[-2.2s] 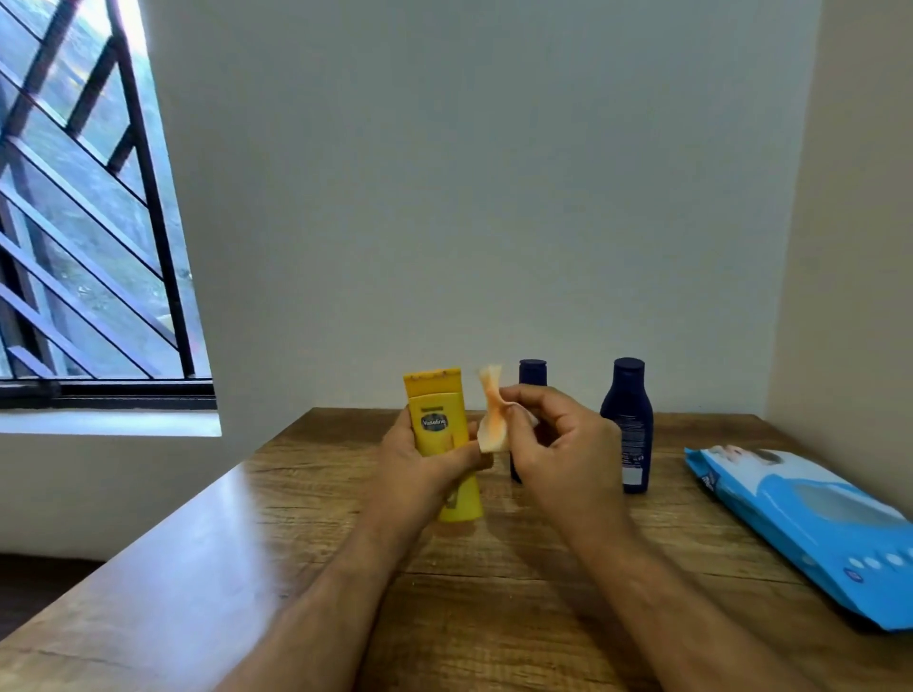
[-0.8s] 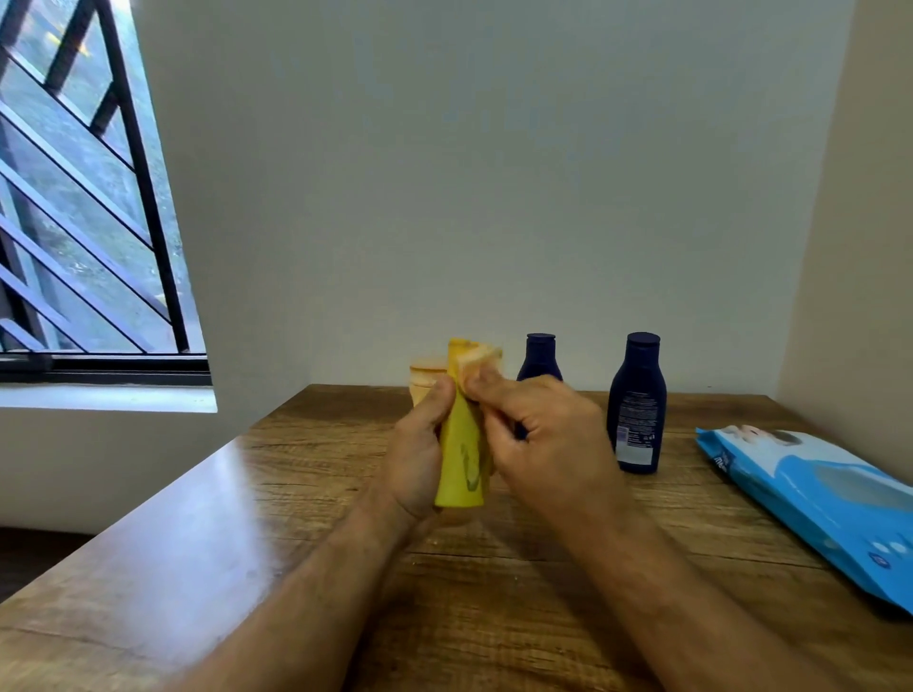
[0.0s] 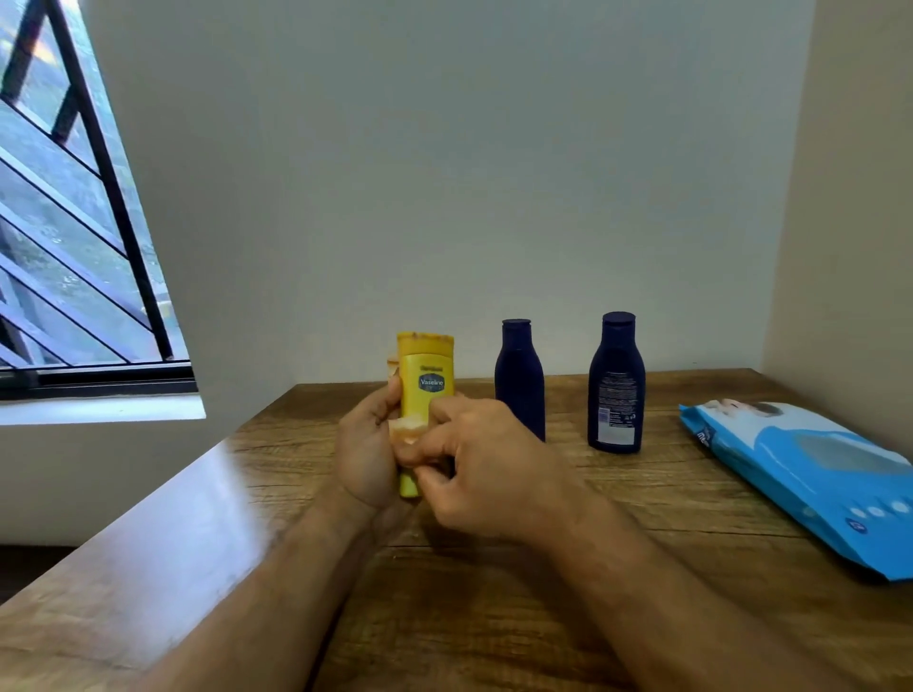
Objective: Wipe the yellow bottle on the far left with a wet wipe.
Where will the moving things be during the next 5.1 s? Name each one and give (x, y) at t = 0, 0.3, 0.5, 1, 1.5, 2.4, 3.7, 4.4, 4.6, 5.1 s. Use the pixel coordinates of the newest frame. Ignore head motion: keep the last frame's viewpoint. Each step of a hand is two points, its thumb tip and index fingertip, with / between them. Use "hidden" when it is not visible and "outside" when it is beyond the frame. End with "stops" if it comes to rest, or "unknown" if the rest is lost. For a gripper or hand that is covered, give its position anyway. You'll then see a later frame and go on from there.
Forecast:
yellow Vaseline lotion bottle: (424, 407) (448, 433) (430, 411) (417, 397) (407, 406) (413, 408) (424, 406) (422, 410) (427, 417) (442, 414)
orange-stained white wet wipe: (408, 432) (462, 360) (444, 393) (478, 353) (443, 393) (437, 422) (409, 454) (418, 460) (436, 391) (425, 418)
left hand: (406, 374)/(454, 389) (442, 394)/(484, 400) (410, 365)/(471, 384) (421, 347)/(431, 358) (361, 345)/(427, 337) (371, 349)/(450, 373) (388, 346)/(464, 380) (385, 350)/(461, 373) (393, 351)/(462, 357) (423, 361)/(481, 396)
right hand: (411, 464)/(386, 456) (455, 381)/(446, 351) (437, 412)/(426, 393) (484, 340)/(482, 318) (450, 388)/(439, 370) (445, 442)/(426, 434) (420, 478)/(398, 481) (436, 476)/(415, 477) (447, 410)/(428, 396) (436, 437)/(415, 424)

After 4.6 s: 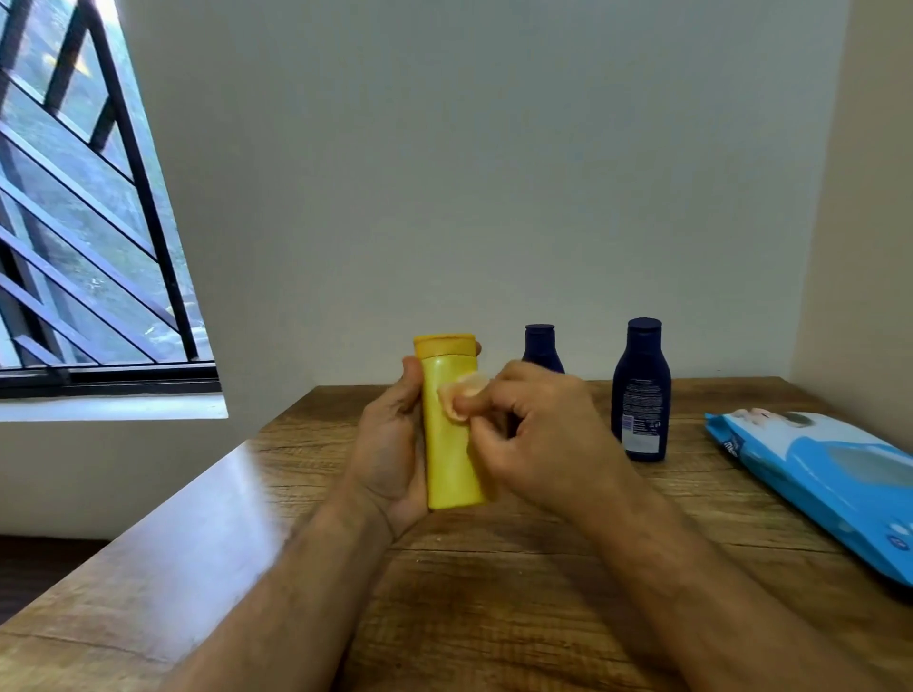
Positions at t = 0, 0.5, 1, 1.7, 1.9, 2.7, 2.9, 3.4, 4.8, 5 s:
yellow Vaseline lotion bottle: (449, 422) (464, 419) (460, 426) (463, 403) (477, 402) (482, 409) (471, 409) (468, 411) (485, 419) (481, 420)
orange-stained white wet wipe: (459, 397) (448, 423) (473, 373) (489, 370) (511, 340) (505, 345) (489, 349) (484, 359) (494, 358) (472, 373)
left hand: (416, 356)/(484, 362) (446, 367)/(504, 402) (473, 362)/(484, 334) (499, 426)/(473, 348) (509, 432)/(488, 344) (514, 431)/(487, 347) (507, 422)/(475, 346) (506, 422)/(473, 349) (506, 413)/(479, 355) (509, 415)/(477, 379)
right hand: (470, 416)/(452, 401) (459, 442)/(438, 429) (472, 385)/(466, 367) (509, 376)/(492, 370) (528, 344)/(515, 333) (529, 351)/(512, 337) (517, 354)/(499, 344) (506, 362)/(488, 355) (505, 365)/(496, 364) (494, 380)/(484, 384)

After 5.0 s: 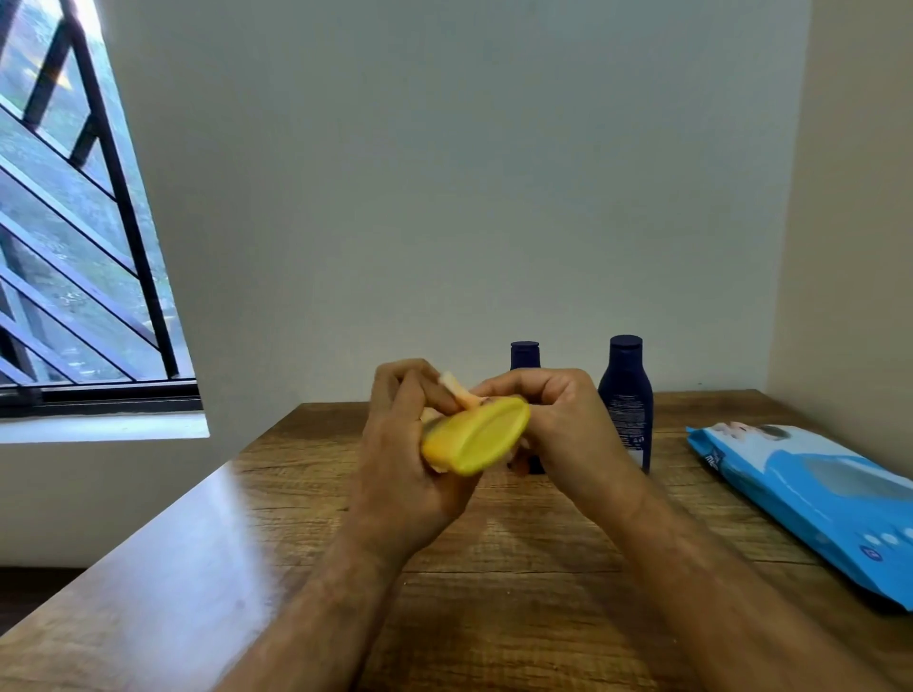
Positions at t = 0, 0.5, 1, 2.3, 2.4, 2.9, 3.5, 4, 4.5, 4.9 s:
yellow Vaseline lotion bottle: (468, 438) (438, 415) (425, 428) (430, 417) (430, 423) (431, 417) (423, 407) (426, 410) (436, 415) (418, 405)
orange-stained white wet wipe: (459, 391) (518, 380) (466, 401) (490, 382) (478, 394) (460, 367) (475, 365) (477, 369) (469, 355) (464, 395)
left hand: (496, 432)/(464, 397) (436, 442)/(456, 412) (421, 444)/(440, 411) (427, 441)/(450, 415) (435, 439)/(452, 412) (434, 443)/(424, 397) (423, 435)/(409, 391) (426, 437)/(415, 391) (431, 447)/(430, 396) (421, 439)/(410, 393)
right hand: (481, 397)/(471, 401) (527, 360)/(513, 358) (470, 412)/(457, 397) (499, 366)/(487, 335) (484, 374)/(468, 353) (475, 391)/(460, 362) (477, 391)/(461, 369) (467, 392)/(461, 378) (473, 372)/(468, 357) (470, 393)/(455, 384)

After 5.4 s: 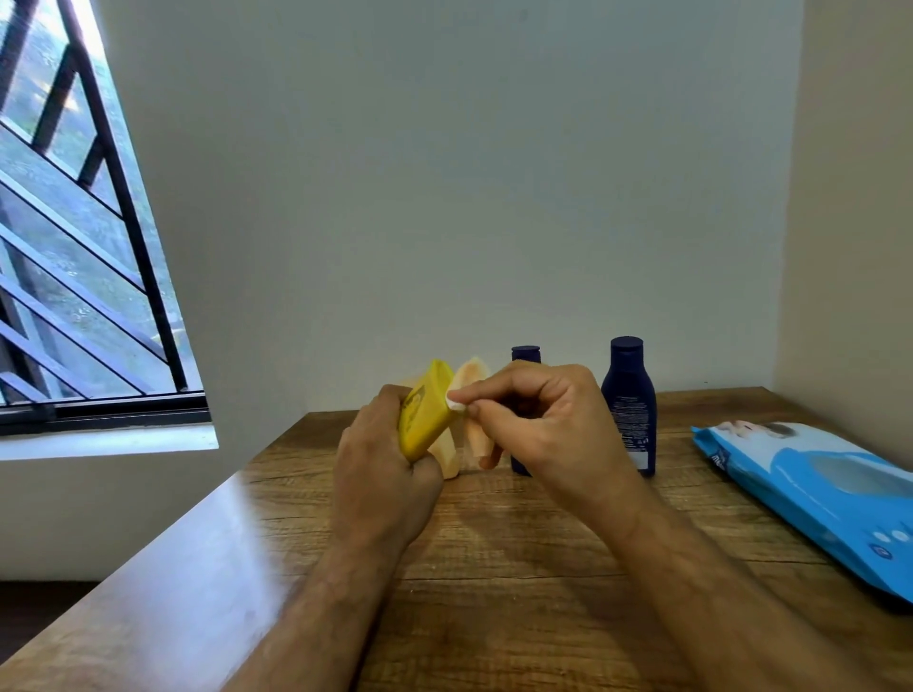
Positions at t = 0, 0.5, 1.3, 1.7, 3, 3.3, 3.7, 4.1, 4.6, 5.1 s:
yellow Vaseline lotion bottle: (419, 415) (434, 412) (483, 415) (500, 424) (470, 417) (446, 417) (412, 401) (363, 409) (357, 424) (346, 422)
orange-stained white wet wipe: (471, 399) (473, 405) (528, 374) (507, 363) (523, 341) (482, 391) (466, 415) (468, 426) (461, 444) (462, 461)
left hand: (425, 450)/(424, 416) (453, 412)/(460, 392) (451, 408)/(478, 377) (485, 433)/(494, 386) (512, 455)/(475, 410) (502, 447)/(455, 399) (461, 410)/(406, 388) (399, 413)/(332, 391) (393, 439)/(332, 420) (383, 449)/(327, 438)
right hand: (471, 399)/(454, 395) (473, 390)/(466, 374) (531, 352)/(523, 338) (516, 359)/(512, 349) (511, 370)/(498, 354) (477, 409)/(461, 406) (480, 403)/(466, 394) (475, 410)/(460, 405) (462, 427)/(449, 422) (460, 436)/(447, 428)

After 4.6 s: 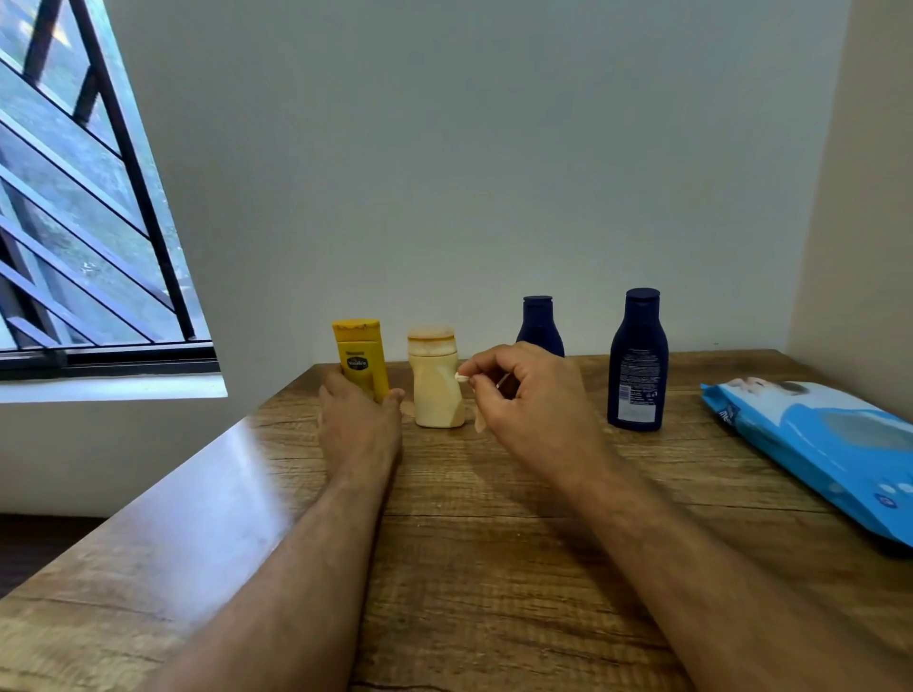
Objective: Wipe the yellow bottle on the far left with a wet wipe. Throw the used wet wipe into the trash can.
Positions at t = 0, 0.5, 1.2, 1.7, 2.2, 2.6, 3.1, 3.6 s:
orange-stained white wet wipe: (471, 388) (471, 405) (472, 413) (417, 406) outside outside outside outside
left hand: (401, 386)/(341, 366) (391, 396)/(336, 384) (388, 419)/(310, 392) (342, 414)/(351, 447) outside outside outside outside
right hand: (473, 371)/(460, 366) (470, 381)/(456, 373) (467, 383)/(455, 373) (418, 392)/(414, 385) outside outside outside outside

